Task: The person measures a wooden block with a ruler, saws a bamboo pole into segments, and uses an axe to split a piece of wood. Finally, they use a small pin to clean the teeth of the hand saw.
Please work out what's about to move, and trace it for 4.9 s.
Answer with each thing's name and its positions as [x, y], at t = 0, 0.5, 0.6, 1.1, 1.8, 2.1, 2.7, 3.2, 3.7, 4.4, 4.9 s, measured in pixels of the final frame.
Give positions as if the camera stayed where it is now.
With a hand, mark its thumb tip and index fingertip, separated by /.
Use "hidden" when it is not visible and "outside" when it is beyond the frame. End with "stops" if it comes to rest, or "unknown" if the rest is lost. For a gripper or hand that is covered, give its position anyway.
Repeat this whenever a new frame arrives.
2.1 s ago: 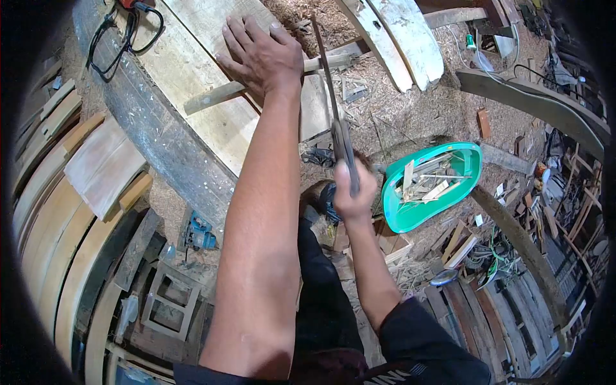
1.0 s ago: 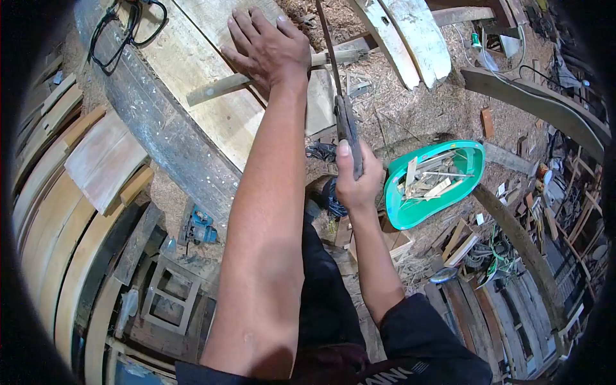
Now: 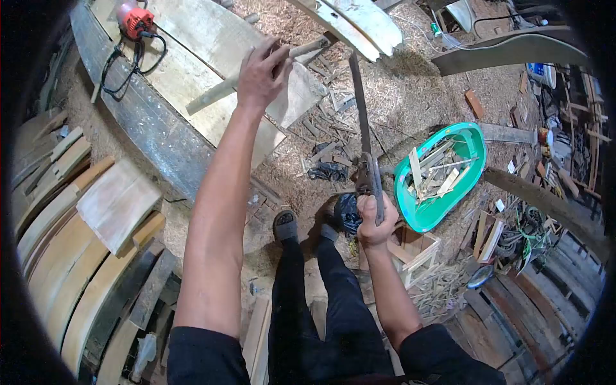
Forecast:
hand saw with dark handle: [366, 142] [382, 147] [345, 167] [314, 162] [319, 151] [317, 153] [322, 155] [320, 153] [313, 142] [325, 120] [331, 133]
bamboo stick: [258, 75] [253, 122] [251, 139] [252, 138] [250, 125] [252, 126] [252, 126] [250, 126] [250, 126] [265, 97] [267, 96]
left hand: [289, 60]/[287, 51] [287, 97]/[285, 83] [288, 124]/[288, 110] [284, 117]/[281, 106] [257, 84]/[229, 72] [258, 83]/[229, 72] [258, 81]/[229, 70] [258, 81]/[231, 71] [257, 80]/[231, 72] [284, 52]/[267, 40] [273, 52]/[254, 42]
right hand: [366, 198]/[365, 208] [359, 210]/[361, 215] [338, 228]/[343, 226] [321, 210]/[325, 213] [335, 196]/[339, 203] [335, 198]/[341, 206] [337, 201]/[338, 207] [335, 202]/[337, 210] [328, 189]/[332, 198] [333, 162]/[334, 171] [343, 185]/[340, 193]

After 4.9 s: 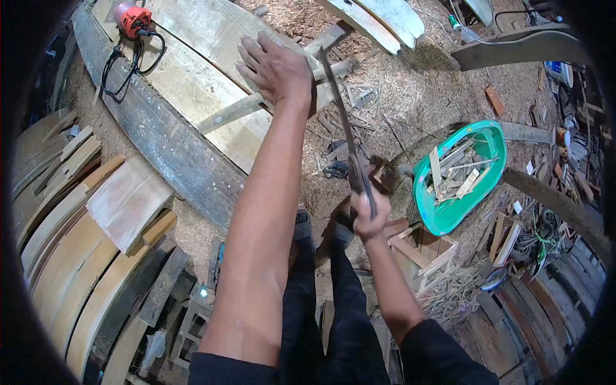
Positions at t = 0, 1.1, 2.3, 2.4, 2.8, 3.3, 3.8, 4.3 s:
hand saw with dark handle: [347, 135] [350, 137] [344, 122] [352, 148] [352, 143] [340, 111] [352, 146] [344, 118]
right hand: [360, 194]/[357, 202] [362, 195]/[359, 202] [356, 176]/[358, 184] [360, 212]/[359, 213] [363, 202]/[360, 210] [353, 165]/[354, 175] [362, 203]/[361, 209] [358, 171]/[358, 183]

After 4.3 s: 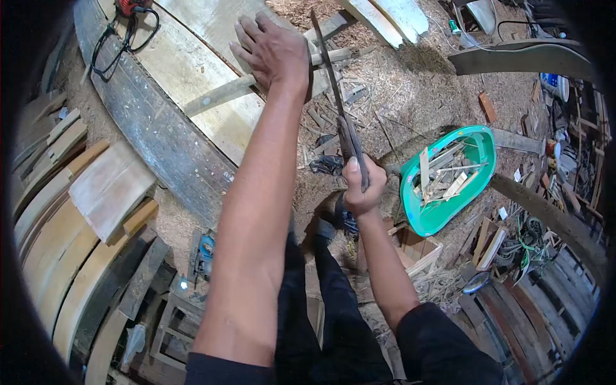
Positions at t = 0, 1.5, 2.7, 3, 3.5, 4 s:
hand saw with dark handle: [340, 108] [341, 49] [335, 54] [330, 46] [407, 75] [466, 135]
bamboo stick: [268, 77] [257, 53] [254, 53] [254, 56] [263, 56] [347, 18]
left hand: [282, 27]/[257, 13] [266, 11]/outside [269, 11]/outside [271, 13]/[245, 1] [321, 35]/[304, 19] [381, 21]/[359, 34]
right hand: [351, 163]/[349, 176] [368, 88]/[375, 108] [356, 92]/[365, 114] [364, 81]/[366, 108] [456, 125]/[453, 161] [476, 192]/[481, 226]

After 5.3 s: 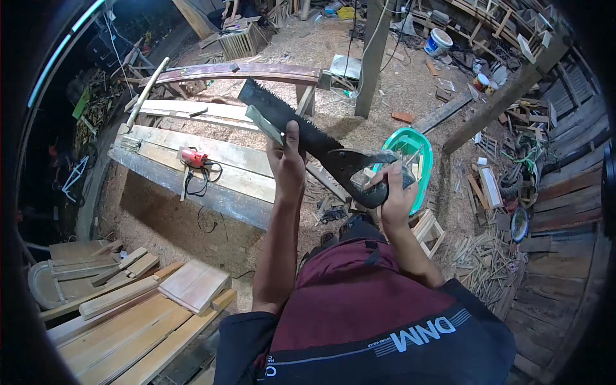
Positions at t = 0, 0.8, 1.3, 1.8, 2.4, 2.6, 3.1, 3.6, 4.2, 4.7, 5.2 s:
hand saw with dark handle: [322, 146] [422, 193] [494, 264] [506, 297] [491, 300] [489, 297] [513, 305] [503, 328] [497, 330] [500, 259] [426, 221]
bamboo stick: [279, 138] [395, 186] [471, 251] [490, 286] [482, 294] [478, 293] [505, 296] [509, 304] [507, 306] [478, 244] [409, 217]
left hand: [292, 122]/[294, 125] [408, 167]/[406, 163] [492, 221]/[488, 220] [513, 263]/[512, 256] [500, 267]/[487, 274] [494, 268]/[488, 268] [522, 270]/[519, 276] [526, 279]/[512, 293] [521, 275]/[510, 301] [502, 213]/[499, 210] [426, 208]/[422, 220]
right hand: [393, 165]/[380, 174] [467, 238]/[443, 239] [511, 312]/[491, 326] [512, 337]/[488, 352] [497, 347]/[471, 356] [497, 344]/[471, 353] [507, 349]/[484, 350] [480, 380]/[469, 355] [480, 377]/[467, 354] [511, 302]/[492, 320] [448, 266]/[435, 268]

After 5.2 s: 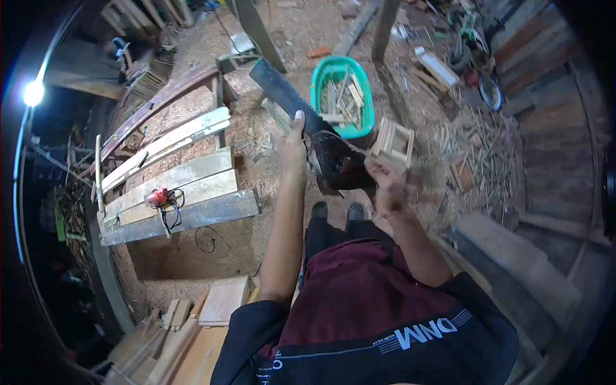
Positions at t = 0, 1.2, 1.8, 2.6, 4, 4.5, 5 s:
hand saw with dark handle: [310, 123] [343, 167] [351, 160] [361, 165] [367, 173] [368, 178] [368, 182]
bamboo stick: [289, 130] [332, 163] [344, 162] [354, 168] [357, 178] [358, 181] [357, 184]
left hand: [301, 111]/[307, 125] [341, 159]/[343, 167] [350, 154]/[352, 157] [362, 159]/[363, 160] [369, 170]/[368, 170] [370, 175]/[368, 176] [367, 179]/[366, 174]
right hand: [371, 155]/[359, 164] [354, 179]/[353, 184] [363, 169]/[364, 173] [400, 165]/[399, 166] [389, 187]/[394, 185] [388, 198]/[394, 196] [376, 202]/[379, 200]

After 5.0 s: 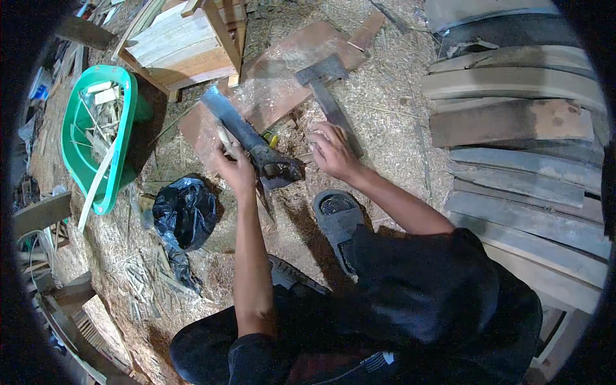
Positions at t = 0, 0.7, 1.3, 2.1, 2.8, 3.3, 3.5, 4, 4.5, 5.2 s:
hand saw with dark handle: [250, 141] [249, 137] [249, 137] [249, 137] [249, 137] [249, 137] [249, 137] [242, 136] [172, 151] [73, 304]
small thin pin: [306, 157] [363, 103] [357, 86] [354, 76] [271, 90] [233, 128] [245, 127] [281, 137] [206, 85] hidden
left hand: [236, 143]/[223, 140] [345, 111]/[341, 96] [348, 113]/[349, 95] [347, 82]/[349, 80] [256, 100]/[261, 97] [202, 149]/[206, 141] [223, 167]/[223, 162] [253, 147]/[247, 147] [156, 165]/[167, 143] [61, 309]/[64, 297]
right hand: [315, 148]/[312, 136] [368, 99]/[368, 95] [358, 86]/[361, 83] [362, 79]/[359, 76] [288, 87]/[283, 81] [241, 129]/[233, 122] [250, 129]/[244, 123] [285, 141]/[287, 136] [210, 92]/[211, 80] unknown

